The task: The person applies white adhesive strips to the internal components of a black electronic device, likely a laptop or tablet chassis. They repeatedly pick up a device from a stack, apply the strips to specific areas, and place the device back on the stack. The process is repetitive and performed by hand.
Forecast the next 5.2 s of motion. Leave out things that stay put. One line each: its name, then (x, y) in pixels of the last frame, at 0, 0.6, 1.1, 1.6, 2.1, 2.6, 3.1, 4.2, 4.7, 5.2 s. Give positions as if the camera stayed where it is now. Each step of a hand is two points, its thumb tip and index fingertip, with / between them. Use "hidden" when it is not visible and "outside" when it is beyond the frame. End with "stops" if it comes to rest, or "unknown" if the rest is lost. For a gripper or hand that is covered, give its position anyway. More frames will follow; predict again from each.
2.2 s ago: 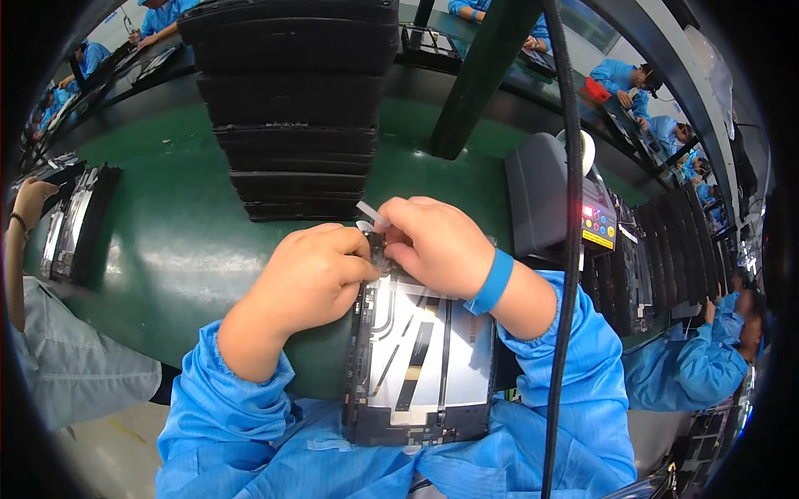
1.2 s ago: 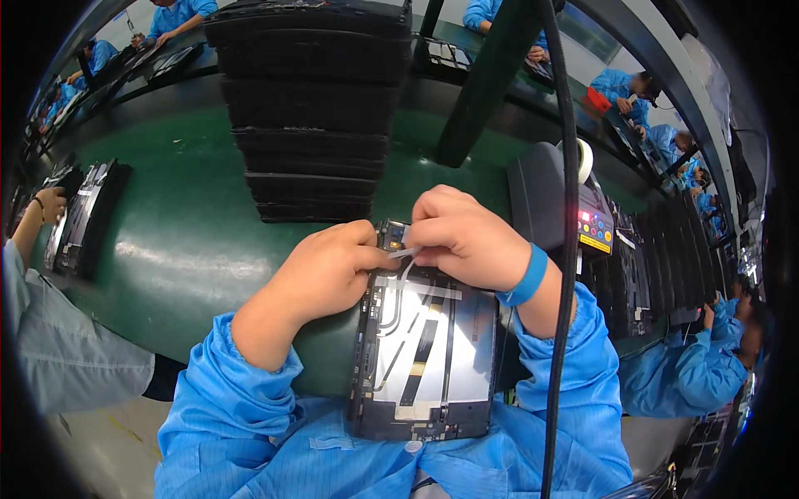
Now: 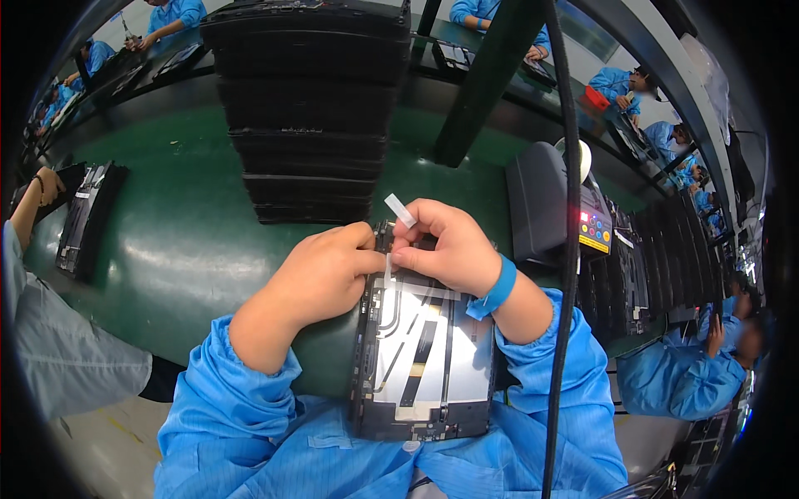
white adhesive strip: (388, 268) (403, 250) (403, 247) (407, 247) (412, 247) (412, 247) (412, 247) hidden hidden hidden
white adhesive strip: (399, 210) (415, 194) (409, 183) (405, 250) (460, 321) (488, 318) (512, 315) (481, 221) (451, 276) (460, 280)
left hand: (361, 272)/(387, 268) (355, 273)/(393, 266) (356, 271)/(388, 264) (362, 275)/(390, 271) (359, 280)/(394, 265) (448, 383)/(449, 363) (493, 320)/(500, 294) (444, 296)/(465, 266) (439, 286)/(453, 268) (445, 281)/(453, 266)
right hand: (396, 257)/(400, 236) (411, 241)/(419, 218) (412, 237)/(417, 206) (433, 276)/(402, 253) (463, 337)/(459, 329) (465, 379)/(462, 371) (523, 321)/(522, 320) (469, 266)/(475, 227) (463, 272)/(462, 270) (468, 274)/(468, 272)

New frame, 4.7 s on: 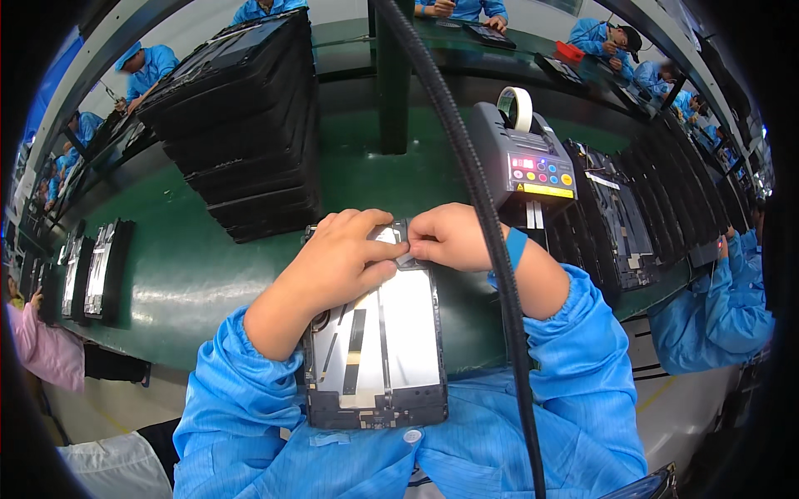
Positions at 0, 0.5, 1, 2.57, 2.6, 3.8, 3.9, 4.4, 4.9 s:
black tablet chassis with silver panel: (375, 324) (375, 324) (375, 324) (281, 307) (259, 282) (239, 34) (216, 41) (96, 161) (65, 181)
tall stack of black tablet chassis: (243, 127) (243, 127) (243, 127) (243, 127) (243, 127) (265, 123) (247, 131) (138, 224) (121, 229)
white adhesive strip: hidden hidden hidden (171, 137) (133, 108) hidden hidden hidden hidden
left hand: (387, 270)/(400, 250) (390, 264)/(401, 248) (403, 259)/(403, 253) (350, 456)/(243, 306) (335, 449)/(208, 263) (211, 185)/(240, 176) (198, 198)/(225, 186) (126, 290)/(140, 271) (259, 326)/(265, 296)
right hand: (414, 252)/(417, 250) (419, 253)/(422, 251) (421, 253)/(429, 250) (483, 400)/(502, 245) (497, 372)/(505, 201) (325, 135)/(304, 160) (304, 146)/(292, 172) (183, 250)/(204, 255) (335, 273)/(313, 219)

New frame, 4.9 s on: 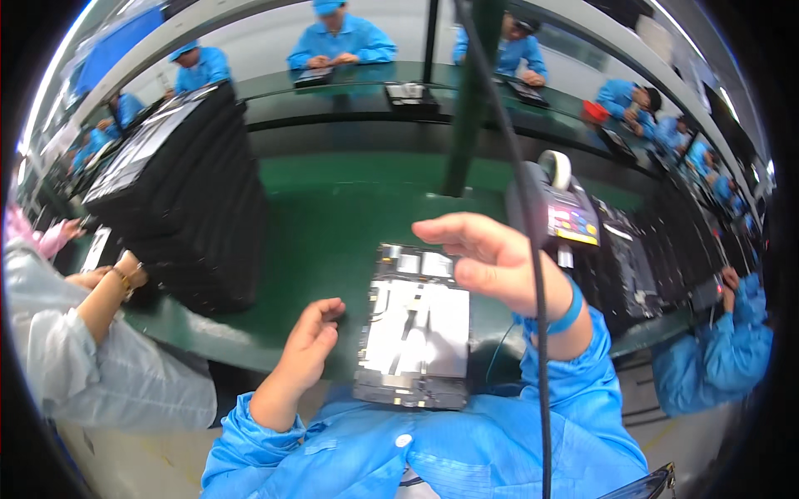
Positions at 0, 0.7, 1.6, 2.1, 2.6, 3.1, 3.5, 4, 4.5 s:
black tablet chassis with silver panel: (416, 327) (453, 332) (434, 328) stops
white adhesive strip: (562, 257) (557, 258) (451, 346) (392, 248) (372, 254) (379, 252) (384, 251) (392, 241) (378, 231)
white adhesive strip: (569, 258) (562, 259) (465, 345) (403, 244) (383, 243) (381, 261) (393, 236) (401, 225) (394, 225)
left hand: (326, 326)/(330, 301) (391, 337)/(390, 297) (436, 366)/(438, 356) (397, 304)/(391, 287) (398, 310)/(396, 295) (398, 308)/(394, 287) (395, 308)/(393, 289) stops
right hand: (447, 275)/(420, 235) (561, 260)/(550, 268) (455, 359)/(456, 350) (417, 288)/(410, 255) (406, 269)/(387, 255) (405, 278)/(386, 270) (404, 274)/(399, 258) (406, 271)/(405, 249) (408, 267)/(391, 237)

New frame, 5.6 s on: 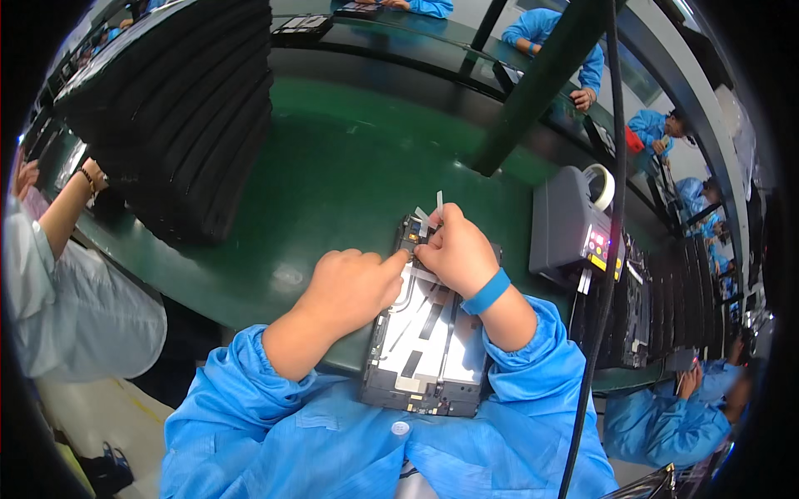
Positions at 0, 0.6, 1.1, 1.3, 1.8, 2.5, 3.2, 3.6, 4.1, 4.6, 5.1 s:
white adhesive strip: (422, 218) (425, 237) (412, 266) (412, 256) (422, 244) (424, 243) (425, 231) (424, 239) (424, 239) (424, 239) hidden
white adhesive strip: (439, 203) (440, 204) (434, 195) (425, 224) (430, 222) (441, 215) (431, 252) (452, 225) (482, 270) (511, 316) (514, 250)
left hand: (392, 281)/(402, 255) (402, 287)/(405, 259) (395, 300)/(388, 272) (395, 299)/(387, 270) (395, 296)/(402, 261) (398, 296)/(408, 258) (392, 295)/(406, 258) (401, 292)/(404, 264) (431, 340)/(432, 313) (493, 311)/(495, 292) (472, 278)/(477, 270)
right hand: (423, 248)/(437, 224) (438, 239)/(440, 230) (417, 247)/(422, 225) (413, 251)/(413, 237) (426, 236)/(433, 242) (442, 245)/(431, 228) (442, 295)/(423, 243) (444, 271)/(430, 237) (444, 334)/(441, 329) (520, 327)/(515, 331) (507, 279)/(514, 262)

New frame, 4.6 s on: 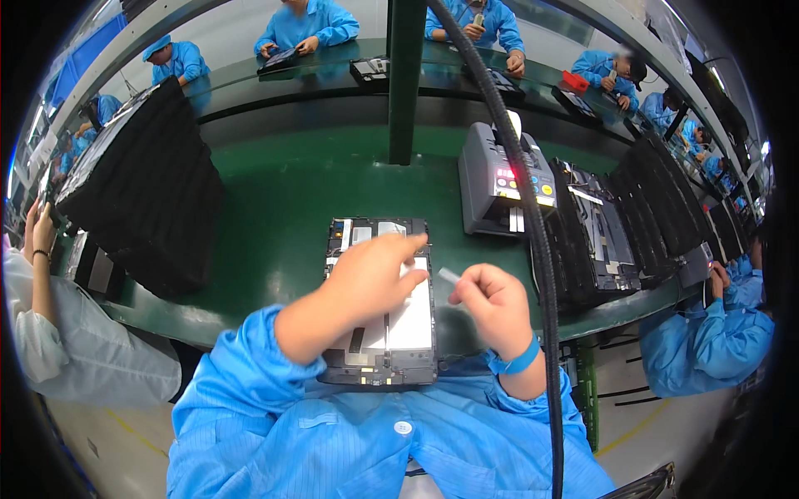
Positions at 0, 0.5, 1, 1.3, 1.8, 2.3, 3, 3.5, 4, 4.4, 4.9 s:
black tablet chassis with silver panel: (380, 303) (380, 303) (380, 303) (380, 303) (380, 303) (380, 303) (356, 297) (331, 278) (310, 260) stops
white adhesive strip: (346, 235) hidden hidden hidden hidden hidden (312, 238) (299, 222) (291, 203) stops
white adhesive strip: (451, 277) (450, 220) (434, 203) (416, 206) (417, 256) (417, 251) (384, 243) (362, 225) (347, 210) stops
left hand: (425, 276)/(424, 259) (409, 256)/(413, 248) (404, 264)/(410, 247) (384, 257)/(388, 249) (387, 250)/(388, 249) (391, 253)/(388, 248) (364, 396)/(380, 336) (327, 362)/(349, 309) outside outside (326, 476)/(332, 473)
right hand: (456, 283)/(455, 289) (443, 246)/(448, 229) (424, 244)/(427, 210) (407, 235)/(408, 212) (406, 245)/(415, 244) (410, 246)/(428, 241) outside/(254, 476) (377, 478)/(364, 464) (432, 296)/(390, 316) (458, 283)/(394, 298) (462, 287)/(405, 304)

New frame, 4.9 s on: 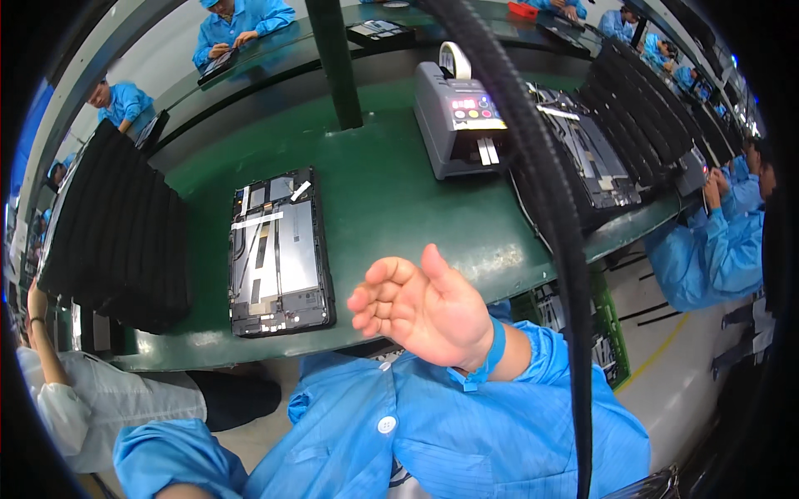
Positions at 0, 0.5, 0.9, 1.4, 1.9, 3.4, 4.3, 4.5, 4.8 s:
black tablet chassis with silver panel: (278, 252) (278, 252) (278, 252) (278, 252) (278, 252) (278, 252) (278, 252) (277, 252) (266, 201)
white adhesive strip: (245, 201) (245, 201) (245, 201) (245, 201) (245, 201) (245, 201) (245, 201) (239, 202) (233, 168)
white adhesive strip: (301, 191) (301, 191) (301, 191) (301, 191) (301, 191) (301, 191) (301, 191) (295, 192) (282, 149)
left hand: (332, 482)/(335, 479) (362, 422)/(344, 413) (291, 482)/(365, 400) outside (462, 347)/(463, 324) (473, 356)/(498, 314) (361, 372)/(375, 334) (296, 341)/(291, 290) (281, 267)/(275, 222)
right hand: (435, 240)/(372, 275) (466, 236)/(426, 270) (482, 225)/(450, 255) (513, 132)/(495, 133) (486, 103)/(470, 110) (498, 121)/(486, 140) (495, 165)/(487, 187) (497, 180)/(487, 202) (477, 192)/(468, 217)

